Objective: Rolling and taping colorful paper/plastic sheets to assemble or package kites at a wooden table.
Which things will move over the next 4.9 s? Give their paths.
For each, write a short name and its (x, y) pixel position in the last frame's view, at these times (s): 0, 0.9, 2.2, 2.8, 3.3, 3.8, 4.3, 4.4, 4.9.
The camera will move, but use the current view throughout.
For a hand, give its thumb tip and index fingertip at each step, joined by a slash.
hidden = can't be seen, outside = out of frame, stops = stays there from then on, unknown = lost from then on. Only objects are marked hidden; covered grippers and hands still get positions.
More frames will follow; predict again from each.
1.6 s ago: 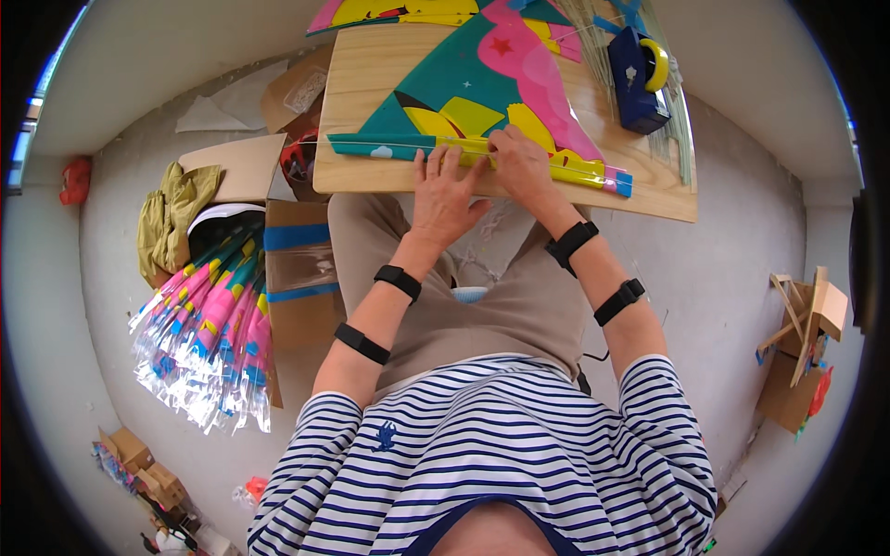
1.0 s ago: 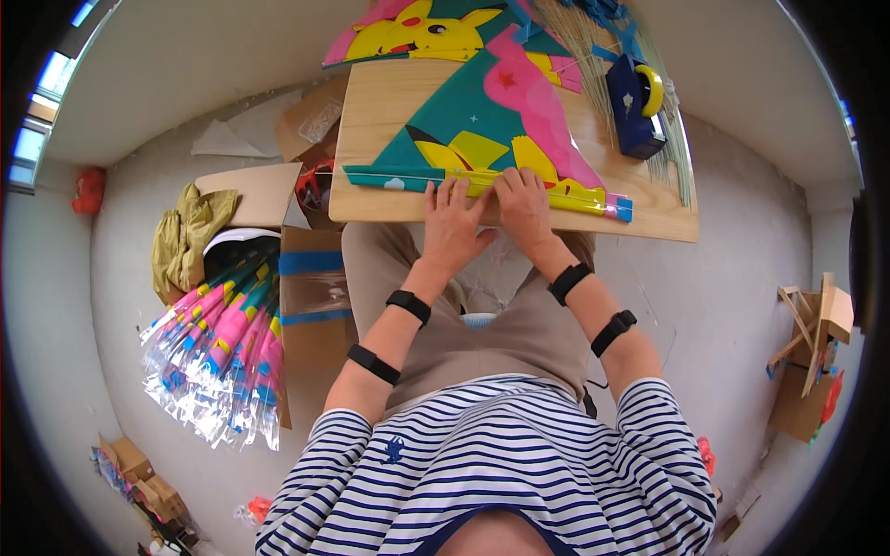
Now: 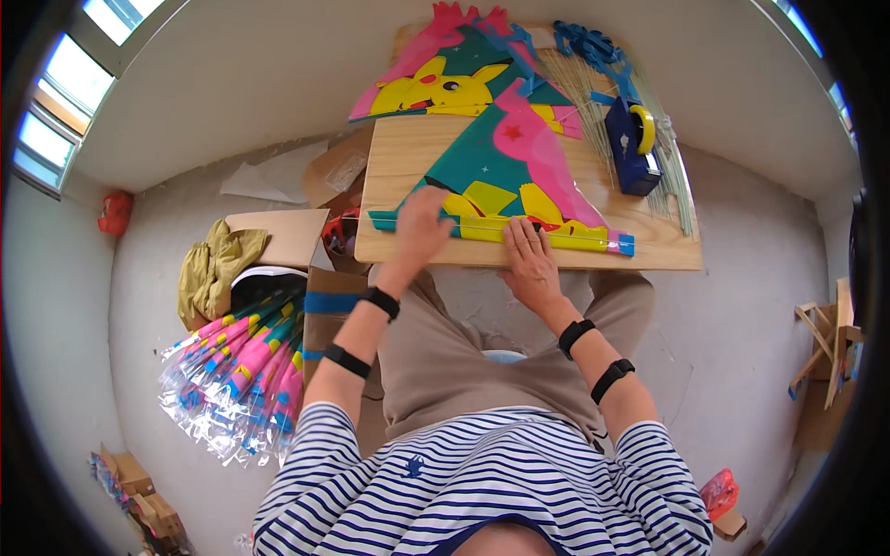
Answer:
teal, pink and yellow kite: (503, 189) (502, 185) (502, 190) (518, 202) (521, 206) stops
blue ribbon kite tail: (520, 56) (520, 56) (520, 56) (561, 108) (582, 157) (591, 167) stops
left hand: (450, 222)/(447, 193) (434, 184)/(423, 176) (421, 194)/(414, 185) (427, 205)/(428, 201) (426, 208)/(430, 207) (433, 216)/(435, 217) stops

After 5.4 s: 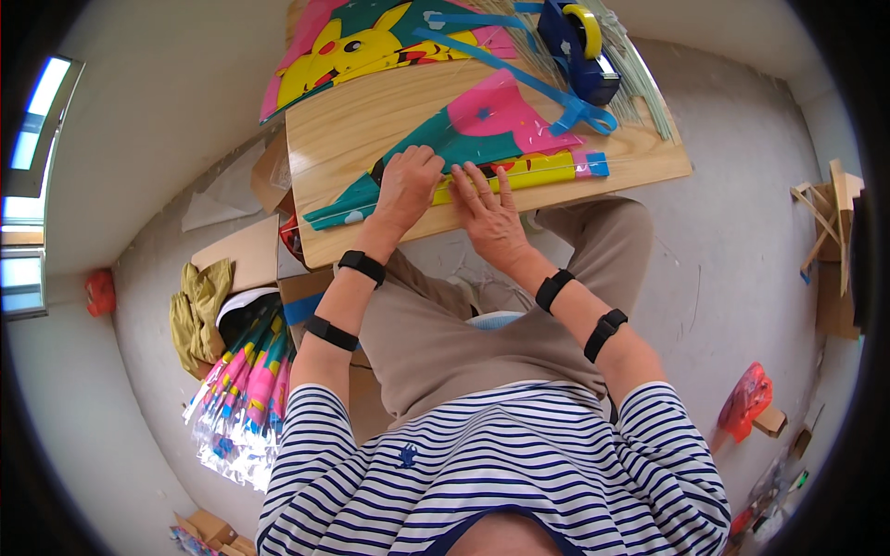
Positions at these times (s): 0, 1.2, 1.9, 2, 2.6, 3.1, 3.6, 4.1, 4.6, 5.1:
left hand: (440, 176)/(440, 166) (437, 165)/(438, 164) (432, 165)/(433, 162) (434, 164)/(434, 162) (436, 174)/(435, 171) (438, 173)/(437, 171) (473, 157)/(474, 148) (555, 138)/(561, 130) (555, 139)/(554, 131) (557, 149)/(556, 140)

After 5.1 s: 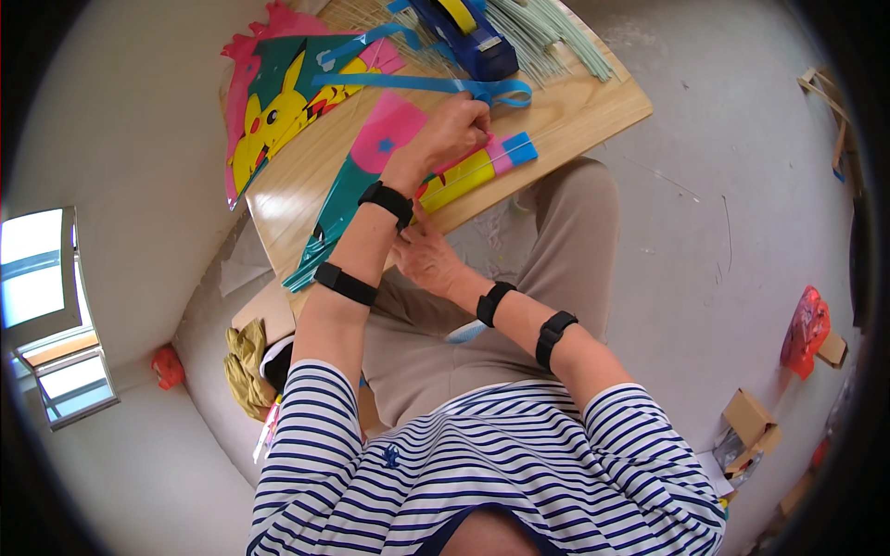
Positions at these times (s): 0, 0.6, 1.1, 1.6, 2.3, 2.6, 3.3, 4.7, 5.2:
teal, pink and yellow kite: (392, 167) (391, 173) (393, 183) (384, 189) (393, 180) stops
blue ribbon kite tail: (437, 85) (437, 85) (437, 85) (437, 85) (437, 85) (437, 85) (437, 85) (531, 65) (587, 39)
left hand: (485, 139)/(480, 130) (492, 135)/(485, 127) (387, 219)/(370, 191) (355, 263)/(314, 239) (426, 267)/(385, 204) (431, 268)/(385, 201) (433, 262)/(388, 200) stops
right hand: (396, 253)/(387, 235) (399, 253)/(390, 233) (410, 245)/(389, 219) (424, 236)/(396, 210) (412, 264)/(390, 213) (414, 264)/(387, 214) (450, 193)/(449, 154) outside outside

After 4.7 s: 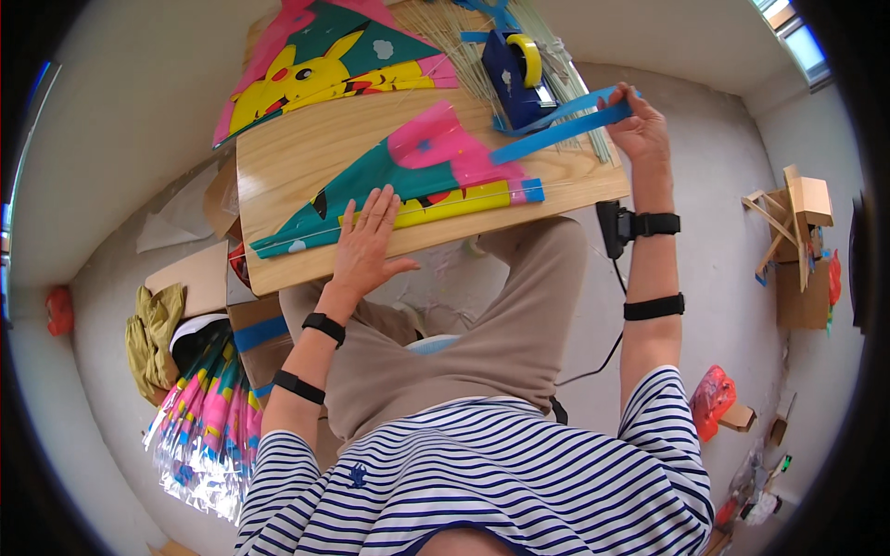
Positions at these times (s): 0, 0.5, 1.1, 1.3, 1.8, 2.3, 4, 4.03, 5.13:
blue ribbon kite tail: (563, 132) (607, 129) (391, 152) (380, 174) (383, 176) (379, 177) (373, 180) stops
left hand: (415, 266)/(397, 197) (413, 265)/(397, 196) (414, 247)/(403, 194) (409, 244)/(397, 196) (416, 264)/(399, 194) stops
right hand: (628, 90)/(619, 85) (703, 75)/(697, 70) (304, 183)/(308, 178) (318, 220)/(315, 209) (501, 161)/(510, 133) (490, 155)/(490, 153) (468, 166)/(468, 163) (468, 167)/(467, 163) (463, 177)/(463, 174)

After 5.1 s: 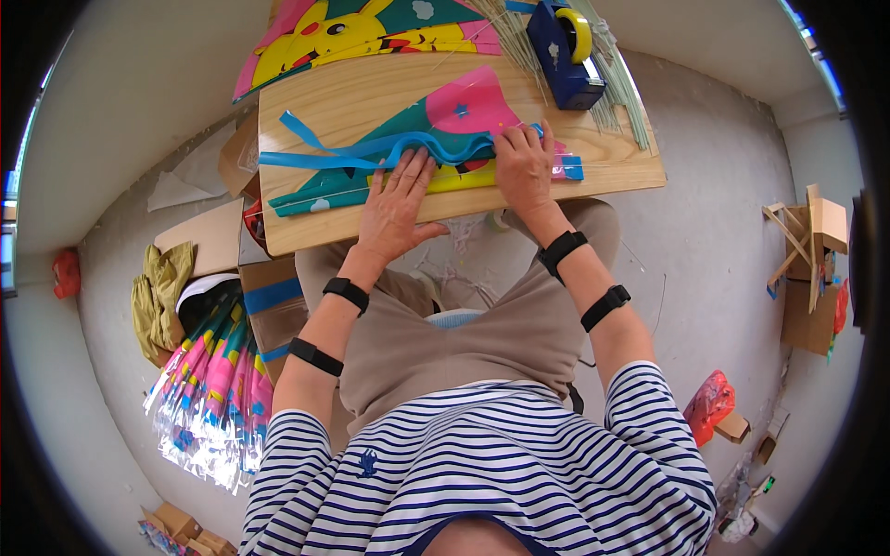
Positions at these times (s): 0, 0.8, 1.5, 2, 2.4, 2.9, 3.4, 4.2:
left hand: (444, 231)/(432, 160) (440, 229)/(430, 160) (411, 168)/(407, 122) (380, 150)/(386, 147) (344, 169)/(354, 159) (344, 176)/(351, 161) (341, 172)/(344, 153) (339, 180)/(334, 167)
right hand: (500, 147)/(499, 144) (465, 194)/(499, 143) stops

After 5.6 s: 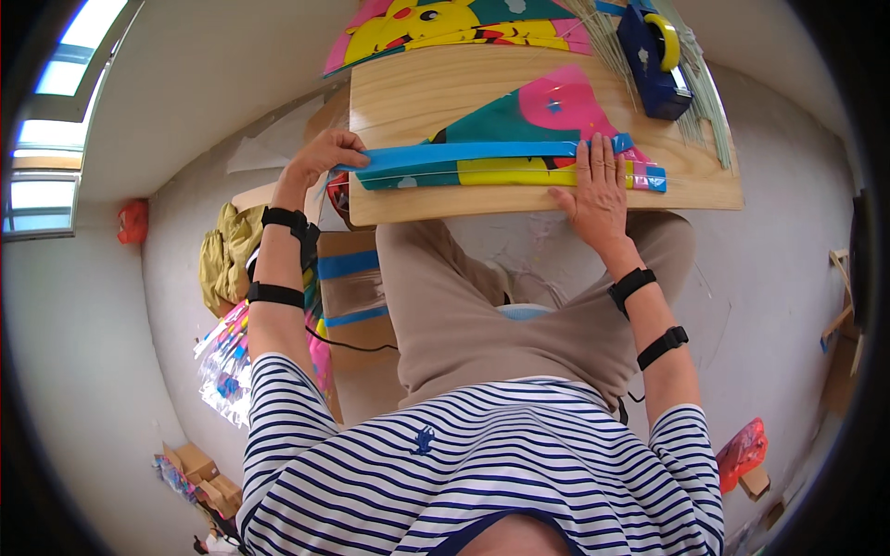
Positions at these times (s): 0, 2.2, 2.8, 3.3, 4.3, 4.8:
blue ribbon kite tail: (476, 150) (459, 152) (459, 156) (461, 151) (540, 145) (554, 146)
left hand: (367, 162)/(363, 158) (335, 163)/(333, 169) (343, 162)/(340, 171) (339, 159)/(331, 169) (534, 126)/(524, 137) (561, 130)/(548, 144)

